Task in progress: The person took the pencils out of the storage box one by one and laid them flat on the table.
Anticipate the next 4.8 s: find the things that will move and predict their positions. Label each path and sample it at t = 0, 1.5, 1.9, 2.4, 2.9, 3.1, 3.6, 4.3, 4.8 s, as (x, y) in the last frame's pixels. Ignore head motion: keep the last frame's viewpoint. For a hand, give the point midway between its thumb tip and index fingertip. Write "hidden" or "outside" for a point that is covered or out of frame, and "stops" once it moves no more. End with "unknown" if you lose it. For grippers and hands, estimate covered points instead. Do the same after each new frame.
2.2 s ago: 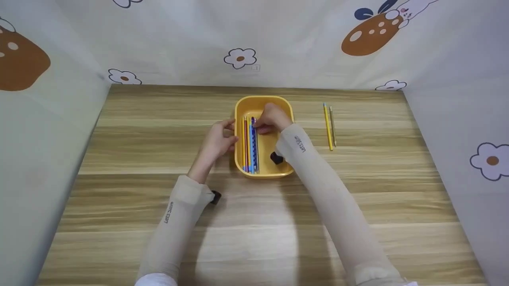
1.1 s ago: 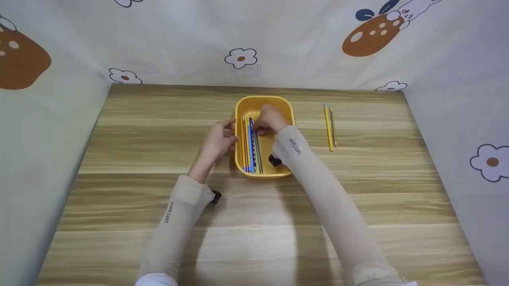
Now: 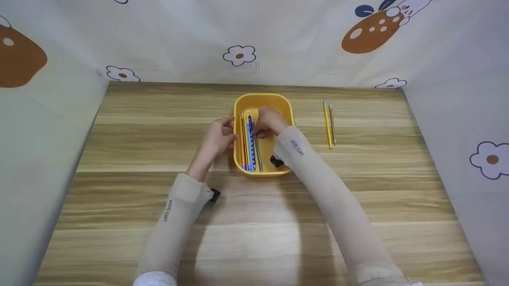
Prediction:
dark teal striped pencil: (258, 145) (261, 125) (266, 119) (285, 110) (311, 108) (320, 108) (336, 111) (346, 117) (346, 121)
right hand: (251, 133) (256, 112) (262, 104) (283, 96) (311, 93) (319, 93) (336, 97) (345, 104) (343, 110)

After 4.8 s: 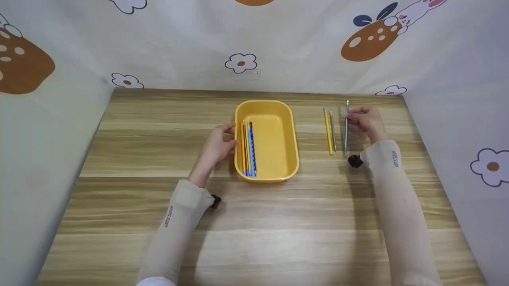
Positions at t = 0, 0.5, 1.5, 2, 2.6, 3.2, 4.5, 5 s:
dark teal striped pencil: (347, 127) (344, 130) (338, 134) stops
right hand: (344, 117) (339, 121) (334, 124) (334, 124) (336, 123) (336, 118) (316, 109) (304, 104)

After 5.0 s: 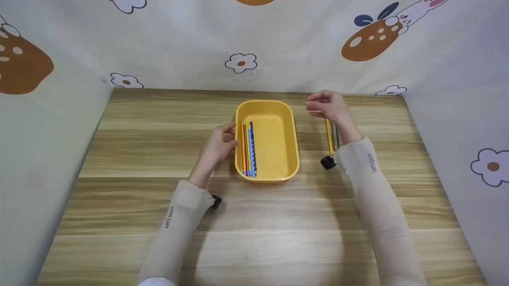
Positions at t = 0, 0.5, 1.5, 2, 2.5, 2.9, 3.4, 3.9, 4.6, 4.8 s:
right hand: (304, 104) (289, 102) (259, 108) (251, 115) (249, 124) (249, 132) (248, 137) (247, 141) stops

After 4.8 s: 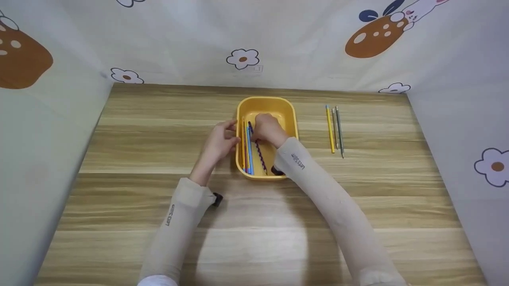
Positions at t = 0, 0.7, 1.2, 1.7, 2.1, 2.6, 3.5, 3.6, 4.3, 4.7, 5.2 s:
dark blue dotted pencil: (258, 149) (260, 144) (261, 137) (263, 130) (267, 124) (278, 117) (304, 112) (307, 112) (324, 114) (335, 115) (343, 118)
right hand: (251, 140) (251, 136) (253, 129) (258, 121) (262, 115) (274, 107) (301, 102) (303, 102) (322, 105) (333, 105) (340, 108)

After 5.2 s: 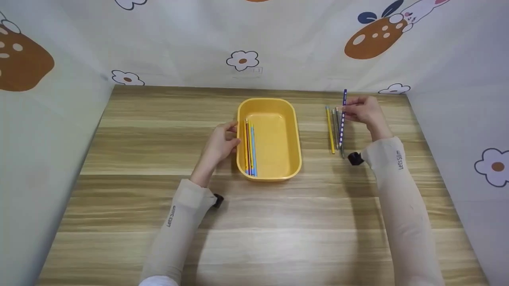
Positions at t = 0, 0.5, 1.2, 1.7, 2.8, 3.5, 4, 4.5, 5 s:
dark blue dotted pencil: (343, 119) (348, 125) (346, 130) (340, 131) stops
right hand: (340, 109) (345, 115) (341, 123) (336, 123) (338, 121) (333, 112) (321, 104) (304, 101) (287, 103)

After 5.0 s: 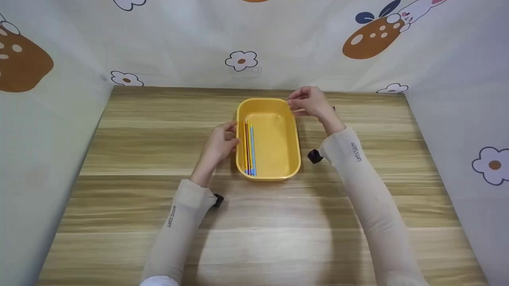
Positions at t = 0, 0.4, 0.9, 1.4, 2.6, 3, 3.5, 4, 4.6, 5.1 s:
light blue pencil: (253, 149) (253, 149) (253, 149) (253, 149) (253, 149) (255, 149) (257, 150) (257, 145) (260, 134) (266, 128)
right hand: (285, 103) (273, 105) (260, 111) (252, 126) (248, 143) (251, 145) (252, 144) (253, 139) (256, 128) (264, 121)

